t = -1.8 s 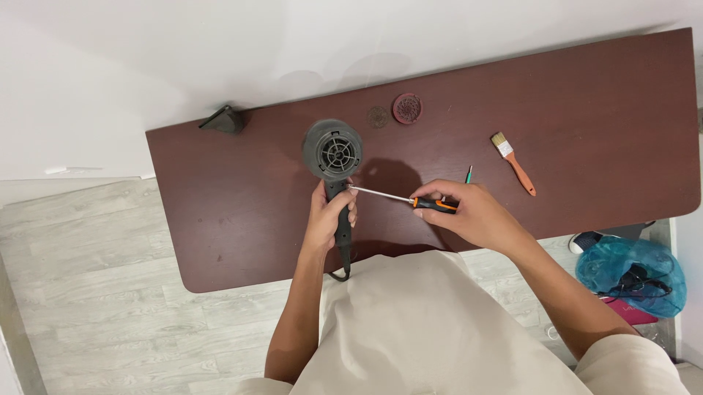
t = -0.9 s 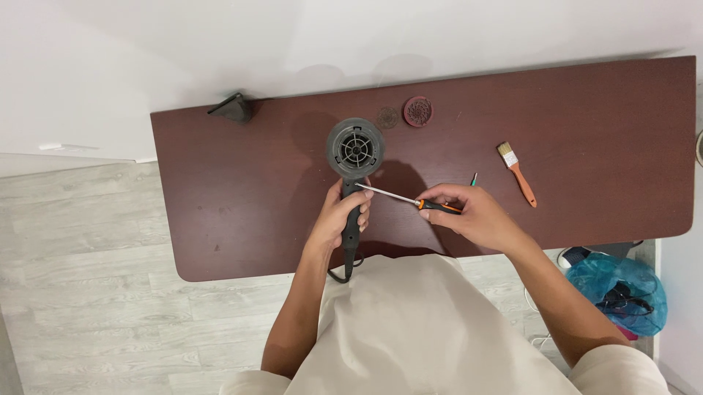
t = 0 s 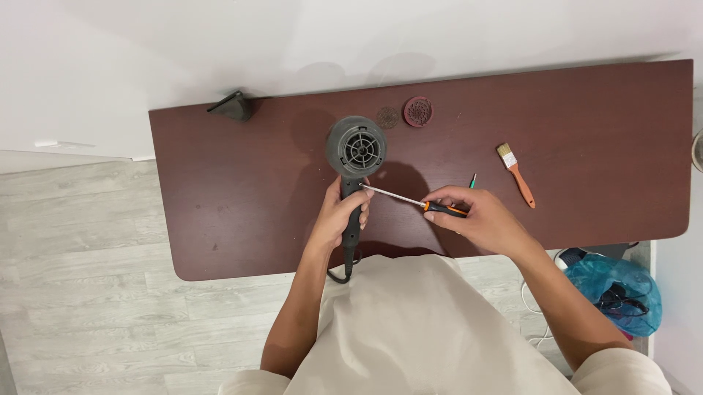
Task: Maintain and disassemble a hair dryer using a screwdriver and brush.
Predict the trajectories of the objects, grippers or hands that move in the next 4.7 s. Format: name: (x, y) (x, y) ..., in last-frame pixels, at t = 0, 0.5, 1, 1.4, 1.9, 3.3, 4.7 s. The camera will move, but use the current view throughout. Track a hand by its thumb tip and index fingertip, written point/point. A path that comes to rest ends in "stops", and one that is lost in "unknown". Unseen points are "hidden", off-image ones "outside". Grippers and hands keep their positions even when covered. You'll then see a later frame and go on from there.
orange and black screwdriver: (425, 205) (430, 207) (434, 207) (431, 210) (423, 213) (416, 216) (427, 214)
left hand: (374, 192)/(369, 185) (372, 190)/(367, 184) (385, 189)/(370, 177) (385, 186)/(366, 176) (379, 184)/(360, 179) (362, 181)/(360, 174) (379, 195)/(363, 178)
right hand: (433, 218)/(425, 201) (440, 220)/(431, 205) (443, 220)/(436, 202) (436, 222)/(432, 206) (433, 224)/(429, 214) (425, 224)/(418, 215) (432, 225)/(428, 210)

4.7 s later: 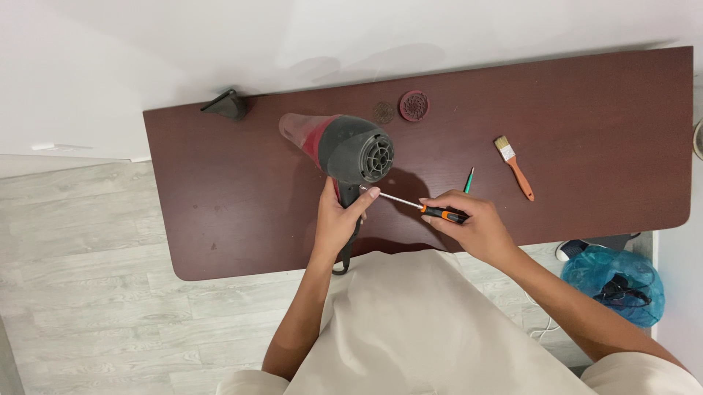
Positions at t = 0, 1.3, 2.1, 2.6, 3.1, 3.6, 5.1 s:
orange and black screwdriver: (423, 208) (428, 206) (430, 204) (429, 202) (423, 199) (410, 196) (476, 147)
black power cord: (341, 271) (337, 268) hidden hidden hidden hidden (335, 253)
left hand: (375, 191)/(358, 174) (378, 188)/(346, 168) (385, 192)/(346, 164) (385, 189)/(346, 165) (370, 183)/(343, 172) (369, 181)/(349, 177) (351, 113)/(343, 108)
right hand: (428, 220)/(424, 204) (436, 219)/(429, 201) (434, 220)/(433, 192) (431, 213)/(429, 207) (427, 196)/(421, 209) (409, 199)/(401, 199) (386, 123)/(386, 101)

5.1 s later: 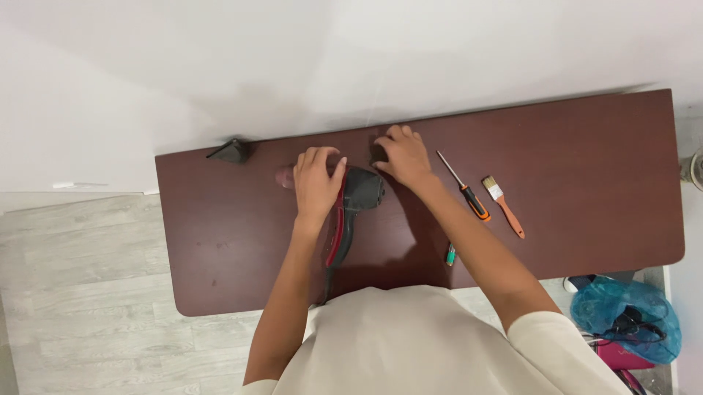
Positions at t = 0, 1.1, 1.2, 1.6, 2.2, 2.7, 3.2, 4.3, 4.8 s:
round red filter cap: hidden (404, 151) (405, 150) (419, 166) (416, 195) (398, 193) (390, 194) stops
round mesh filter disc: hidden (404, 150) (406, 148) (420, 164) (418, 195) (397, 192) hidden hidden hidden
left hand: (343, 160)/(336, 155) (394, 151)/(395, 140) (395, 148)/(397, 137) (405, 165)/(411, 148) (309, 180)/(303, 177) (334, 196)/(323, 201) (338, 198)/(329, 196) (342, 196)/(328, 197) (309, 185)/(272, 185)
right hand: (380, 164)/(379, 144) (413, 149)/(416, 143) (413, 148)/(423, 139) (431, 164)/(412, 145) (421, 203)/(413, 179) (399, 204)/(398, 178) (394, 208)/(395, 180) (384, 208)/(388, 176) (382, 208)/(387, 175)

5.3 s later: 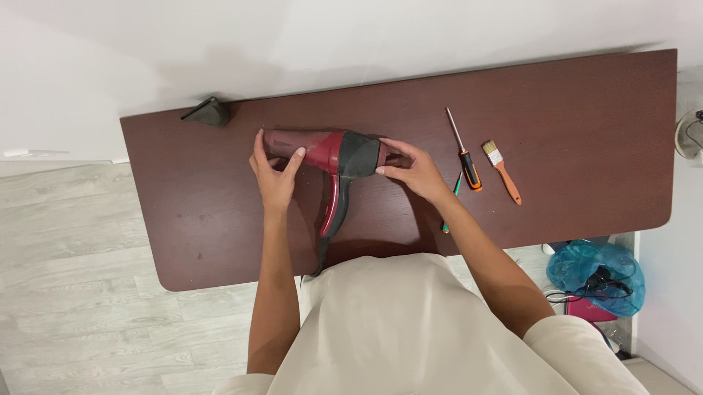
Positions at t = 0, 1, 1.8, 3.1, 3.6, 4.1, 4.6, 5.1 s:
red and black hair dryer: (337, 154) (338, 154) (340, 154) (346, 152) (351, 151) (344, 131) stops
round red filter cap: (381, 156) (380, 157) (382, 155) (390, 147) (395, 147) (394, 118) stops
black concentrator nozzle: (207, 113) (207, 113) (207, 113) (254, 150) (262, 149) (265, 139) stops
black power cord: (315, 272) (315, 272) (315, 272) (341, 261) (343, 261) (355, 255) (353, 259) (352, 263)
left hand: (303, 149)/(258, 131) (304, 152)/(260, 132) (222, 120)/(164, 128) (242, 141)/(245, 151) (253, 144)/(255, 146) (254, 136)/(248, 147) (238, 149)/(241, 160) (324, 271)/(325, 264)
right hand: (378, 171)/(381, 137) (377, 175)/(377, 142) (338, 197)/(346, 188) (338, 187)/(342, 180) (340, 187)/(344, 183) (343, 163)/(348, 162) (333, 162)/(350, 145) (398, 199)/(398, 188)

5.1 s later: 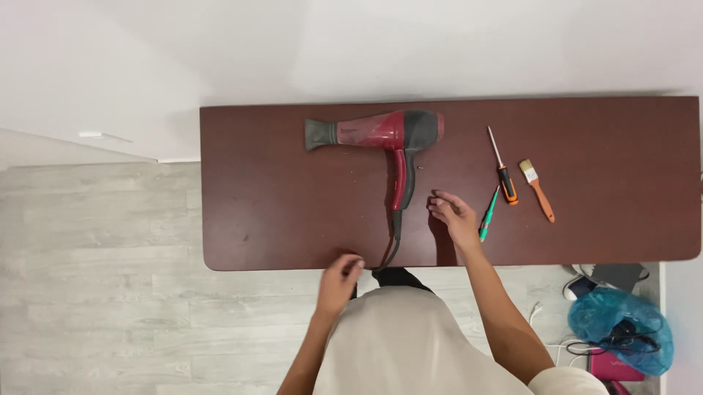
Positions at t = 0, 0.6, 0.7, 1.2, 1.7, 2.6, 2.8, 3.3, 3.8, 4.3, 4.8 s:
left hand: (361, 263)/(361, 258) (385, 270)/(380, 257) (385, 253)/(378, 242) (416, 145)/(401, 146) (401, 152)/(400, 155) stops
right hand: (437, 201)/(437, 193) (421, 171)/(421, 167) (422, 169)/(423, 166) (420, 156)/(417, 150) stops

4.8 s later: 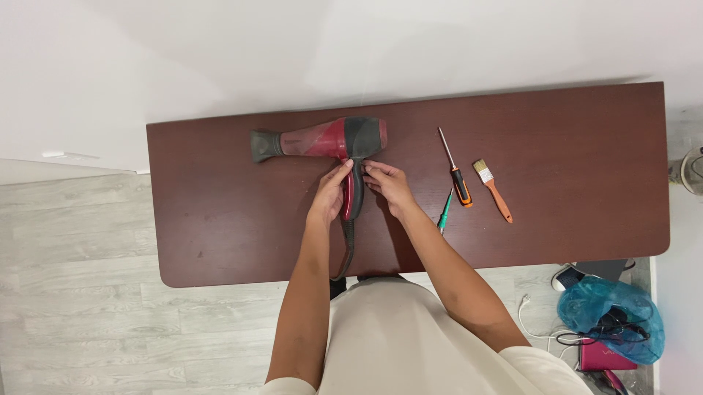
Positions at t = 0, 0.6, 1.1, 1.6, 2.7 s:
black power cord: (346, 266) (346, 266) (349, 273) (346, 279) (347, 288)
left hand: (351, 163)/(353, 162) (319, 252)/(321, 258) (341, 282)/(341, 269) (340, 279)/(343, 291) (289, 281)/(322, 293)
right hand: (366, 168)/(365, 161) (390, 271)/(389, 273) (337, 277)/(347, 269) (338, 308)/(344, 304) (392, 317)/(381, 335)

